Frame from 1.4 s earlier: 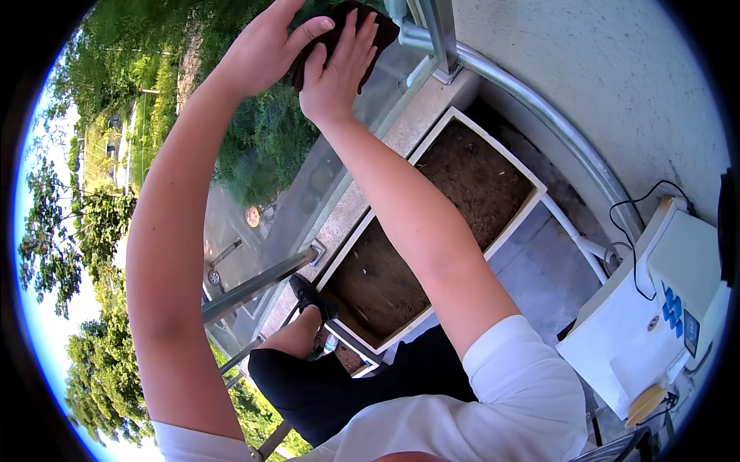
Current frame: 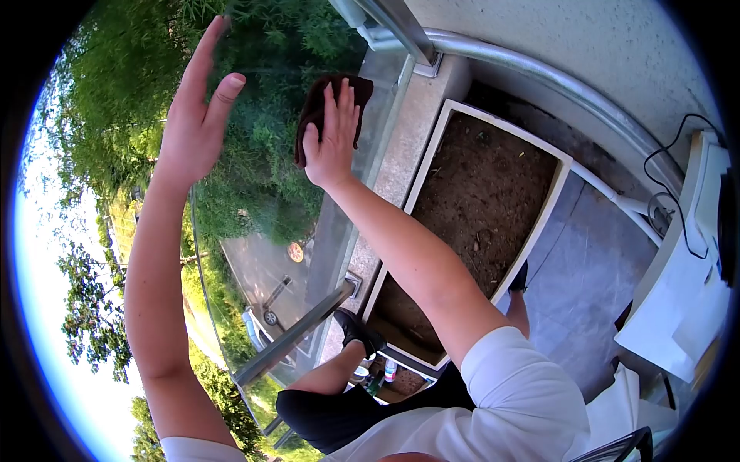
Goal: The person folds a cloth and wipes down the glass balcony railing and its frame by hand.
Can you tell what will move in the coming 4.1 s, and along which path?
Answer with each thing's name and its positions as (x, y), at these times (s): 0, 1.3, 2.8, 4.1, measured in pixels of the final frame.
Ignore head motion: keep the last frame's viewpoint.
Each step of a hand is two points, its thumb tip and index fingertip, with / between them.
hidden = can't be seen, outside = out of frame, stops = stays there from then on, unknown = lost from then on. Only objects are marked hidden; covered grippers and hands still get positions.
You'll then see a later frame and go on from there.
dark brown cloth: (333, 115) (356, 128) (373, 133) (383, 134)
left hand: (237, 73)/(221, 19) (256, 85)/(239, 16) unknown
right hand: (306, 126)/(328, 86) (334, 131)/(353, 99) (355, 138)/(373, 111) (373, 136)/(389, 115)

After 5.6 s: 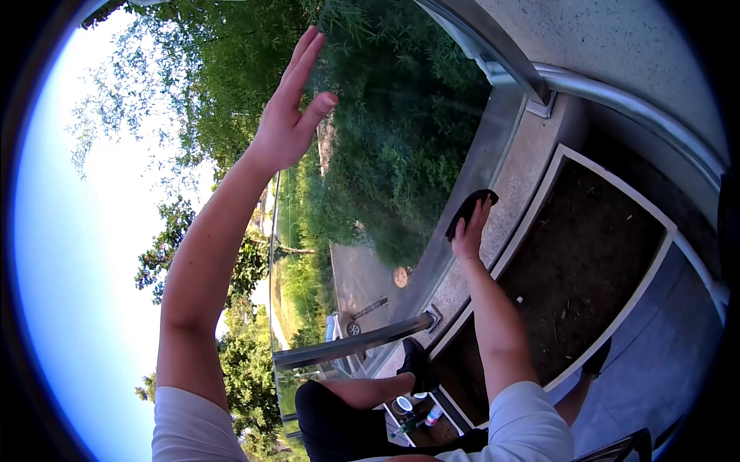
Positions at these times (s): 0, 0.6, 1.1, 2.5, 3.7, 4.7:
dark brown cloth: (471, 213) (469, 217) (465, 216) (404, 208) (336, 183) (305, 177)
right hand: (459, 216)/(478, 197) (456, 223)/(475, 202) (449, 222)/(471, 202) (384, 213)/(414, 186) (307, 192)/(342, 152) (281, 179)/(318, 140)

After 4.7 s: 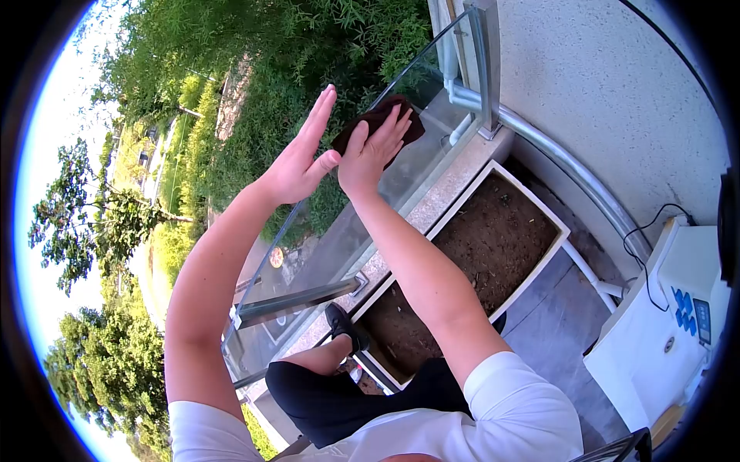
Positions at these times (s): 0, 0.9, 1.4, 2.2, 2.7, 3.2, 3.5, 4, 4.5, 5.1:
dark brown cloth: (380, 128) (373, 140) (368, 146) (354, 178) (353, 175) (354, 178) (354, 180) (356, 186) (364, 189) (379, 188)
left hand: (343, 160)/(330, 90) (339, 206)/(331, 138) (336, 200)/(332, 146) (343, 213)/(335, 145) (344, 208)/(335, 146) (344, 200)/(338, 146) (342, 198)/(336, 146) unknown

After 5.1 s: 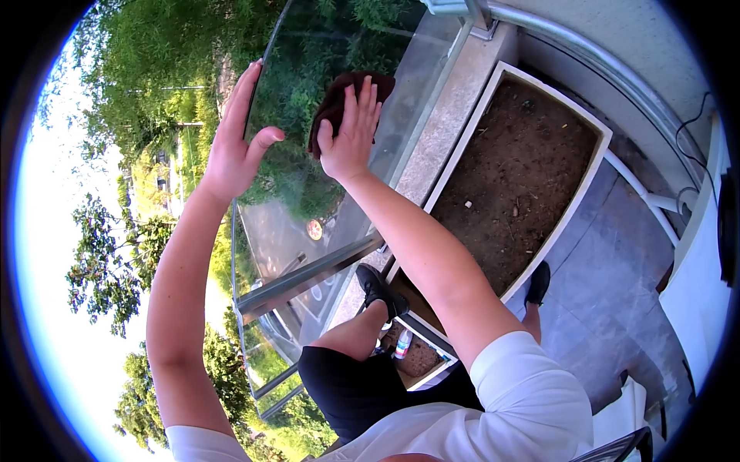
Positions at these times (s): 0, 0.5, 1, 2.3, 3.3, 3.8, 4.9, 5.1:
dark brown cloth: (350, 110) (372, 89) (384, 91) (373, 119) (403, 130) (414, 131) (398, 170) (397, 177)
right hand: (319, 120)/(350, 84) (346, 96)/(376, 66) (362, 95)/(390, 69) (347, 131)/(371, 98) (385, 138)/(404, 114) (399, 137)/(416, 115) (385, 179)/(401, 157) (383, 186)/(399, 165)

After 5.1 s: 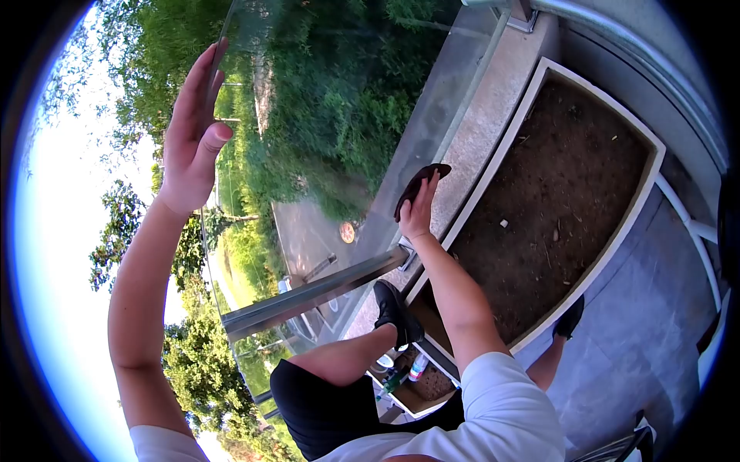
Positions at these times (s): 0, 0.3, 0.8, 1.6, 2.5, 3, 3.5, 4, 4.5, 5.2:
dark brown cloth: (421, 188) (417, 190) (400, 196) hidden (252, 231) (221, 246) (218, 266) (227, 275) (250, 280) (316, 262)
left hand: (224, 130)/(212, 47) (220, 131)/(214, 48) (223, 118)/(213, 50) (169, 262)/(183, 203) (210, 323)/(194, 284) (205, 317)/(186, 287) (194, 305)/(174, 285) (195, 311)/(169, 295) (195, 313)/(168, 293) (197, 309)/(173, 289)
right hand: (403, 198)/(424, 174) (401, 199)/(424, 175) (386, 205)/(411, 180) unknown

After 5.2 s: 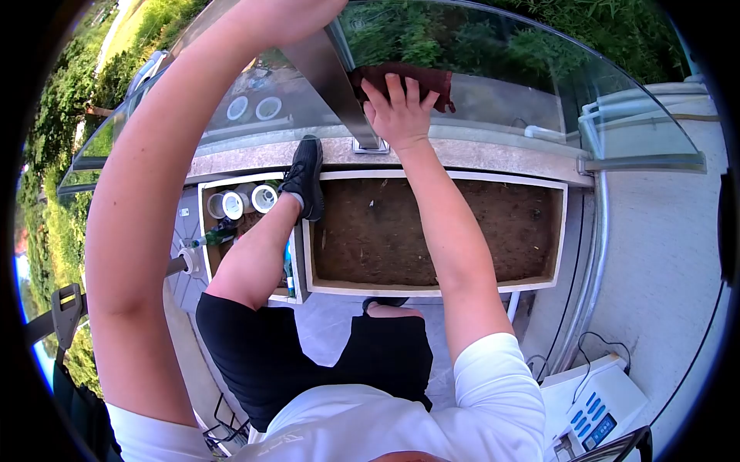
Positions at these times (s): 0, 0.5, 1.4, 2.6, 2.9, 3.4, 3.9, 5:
dark brown cloth: (400, 88) (399, 97) (398, 132) (402, 132) (401, 131) (411, 138) (414, 132) (420, 121)
right hand: (366, 99)/(357, 81) (368, 110)/(361, 95) (385, 142)/(375, 130) (414, 123)/(415, 114) (434, 127)/(408, 107) (450, 139)/(429, 110) (463, 133)/(434, 108) (480, 133)/(436, 109)

